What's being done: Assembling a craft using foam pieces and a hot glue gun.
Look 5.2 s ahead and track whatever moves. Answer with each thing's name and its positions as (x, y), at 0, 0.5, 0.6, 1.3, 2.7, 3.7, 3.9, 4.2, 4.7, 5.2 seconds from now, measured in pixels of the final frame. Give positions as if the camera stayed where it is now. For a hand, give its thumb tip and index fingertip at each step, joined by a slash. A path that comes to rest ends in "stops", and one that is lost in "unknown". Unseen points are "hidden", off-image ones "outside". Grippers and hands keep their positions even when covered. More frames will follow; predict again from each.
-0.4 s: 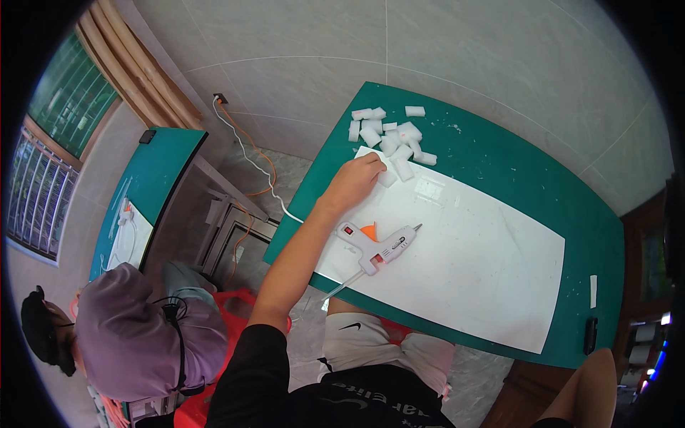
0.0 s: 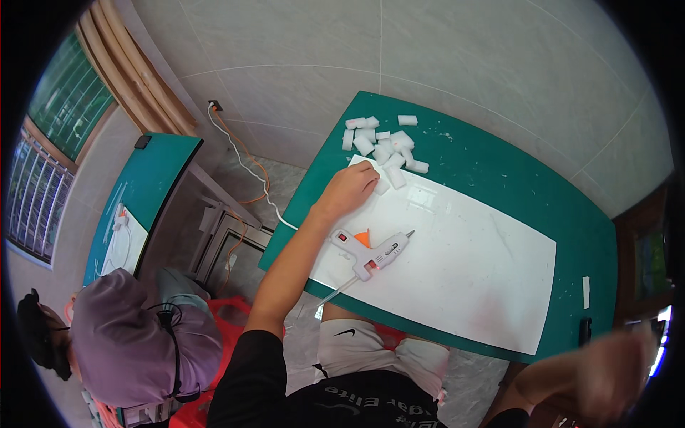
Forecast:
left hand: (374, 182)/(376, 179) (365, 183)/(369, 176) (369, 181)/(372, 167) (368, 188)/(369, 175) (369, 181)/(370, 166) (338, 239)/(340, 228) (340, 242)/(340, 233) (339, 231)/(340, 226) (366, 177)/(368, 166) (355, 182)/(359, 171)

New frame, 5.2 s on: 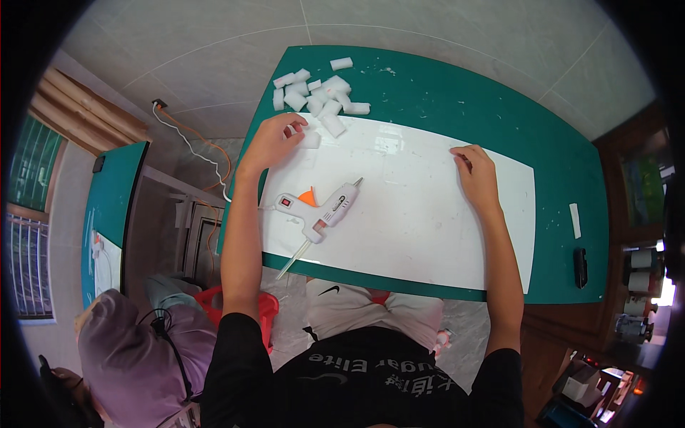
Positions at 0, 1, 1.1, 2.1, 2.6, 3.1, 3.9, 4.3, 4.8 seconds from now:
pink foam strip with white foam disc and blocks: hidden (154, 135) (154, 135) (253, 162) (267, 159) (383, 172) (416, 180) (414, 167) (415, 168)
left hand: (303, 137)/(304, 125) (318, 140)/(318, 128) (316, 136)/(316, 124) (257, 194)/(256, 174) (256, 185)/(260, 164) (347, 186)/(362, 175) (366, 175)/(393, 157) (345, 148)/(357, 125) (354, 150)/(358, 137)
right hand: (458, 158)/(454, 153) (459, 158)/(454, 154) (457, 159)/(453, 154) (457, 158)/(452, 153) (454, 159)/(450, 153) (443, 166)/(439, 141) (431, 192)/(424, 142) (431, 180)/(431, 147) (431, 188)/(432, 150)

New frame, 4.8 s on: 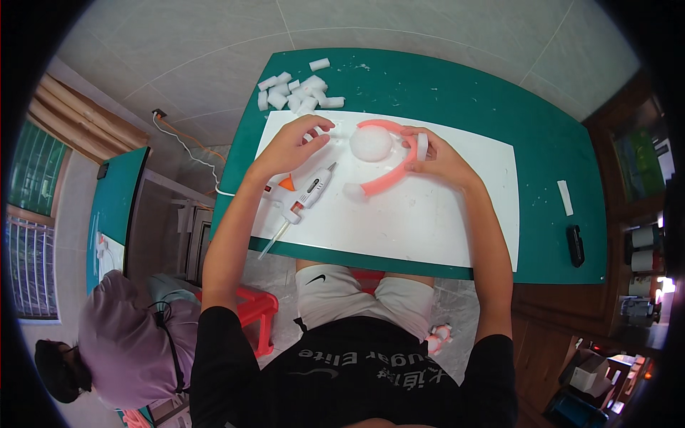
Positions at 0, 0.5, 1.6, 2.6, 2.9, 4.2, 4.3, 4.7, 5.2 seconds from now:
pink foam strip with white foam disc and blocks: (380, 147) (381, 150) (374, 152) (395, 154) (409, 162) (394, 159) (385, 152) (373, 153) (367, 167)
left hand: (327, 138)/(331, 127) (332, 140)/(340, 123) (358, 155)/(373, 127) (379, 139)/(393, 110) (395, 144)/(404, 112) (384, 156)/(390, 107) (374, 151)/(379, 102) (360, 153)/(361, 107) (353, 181)/(352, 125)
right hand: (404, 168)/(404, 134) (409, 163)/(407, 127) (424, 220)/(422, 190) (427, 226)/(441, 178) (437, 225)/(450, 179) (502, 201)/(482, 182) (497, 200)/(478, 182) (408, 200)/(409, 173) (377, 192)/(384, 167)

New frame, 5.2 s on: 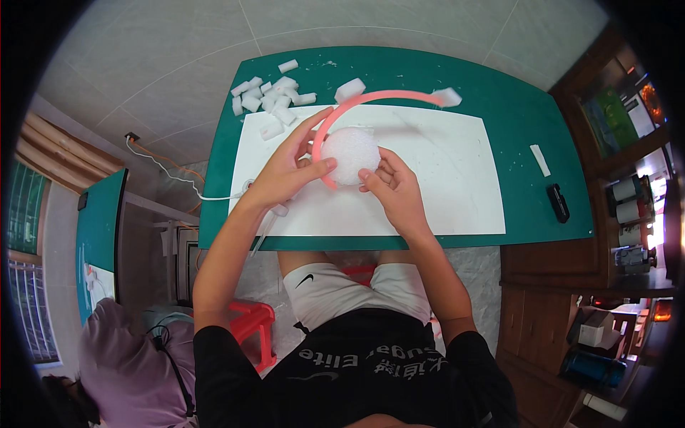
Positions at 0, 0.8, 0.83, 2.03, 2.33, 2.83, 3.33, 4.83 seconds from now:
white hot glue gun with orange trigger: (280, 201) (280, 201) (280, 201) (280, 201) (279, 189) (287, 185) (340, 171) (334, 171)
pink foam strip with white foam disc and blocks: (349, 148) (347, 153) (346, 153) (252, 127) (252, 127) (227, 125) (237, 119) (242, 120)
left hand: (336, 164)/(329, 113) (330, 179)/(326, 125) (330, 178)/(325, 124) (241, 150)/(222, 121) (241, 149)/(223, 121) (219, 146)/(201, 122) (227, 142)/(210, 116) (232, 141)/(217, 115)
right hand: (361, 173)/(363, 149) (365, 176)/(363, 150) (365, 176)/(363, 150) (264, 226)/(271, 191) (266, 213)/(272, 181) (284, 190)/(281, 170) (342, 179)/(333, 154) (498, 118)/(495, 106)

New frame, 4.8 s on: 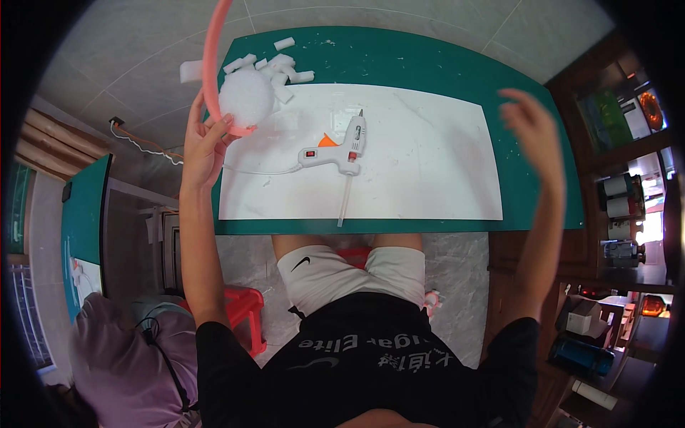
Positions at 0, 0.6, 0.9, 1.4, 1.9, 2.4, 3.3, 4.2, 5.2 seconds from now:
white hot glue gun with orange trigger: (342, 151) (342, 151) (342, 151) (342, 151) (348, 148) (369, 145) (370, 125) (375, 122) (375, 122)
pink foam strip with white foam disc and blocks: (241, 93) (272, 119) (302, 124) (300, 128) (252, 128) (267, 134) (272, 125) (323, 88) (348, 100)
left hand: (230, 115)/(214, 88) (259, 138)/(240, 100) (287, 144)/(267, 95) (285, 149)/(273, 102) (239, 147)/(223, 115) (253, 151)/(239, 113) (260, 141)/(248, 105) (307, 99)/(299, 70) (335, 109)/(327, 74)
right hand: (507, 108)/(505, 96) (335, 165)/(338, 129) (321, 149)/(328, 108) (327, 152)/(327, 112) (340, 164)/(344, 140) (370, 160)/(367, 140) (365, 141)/(360, 121) (355, 131)/(352, 130) (376, 150)/(378, 137)

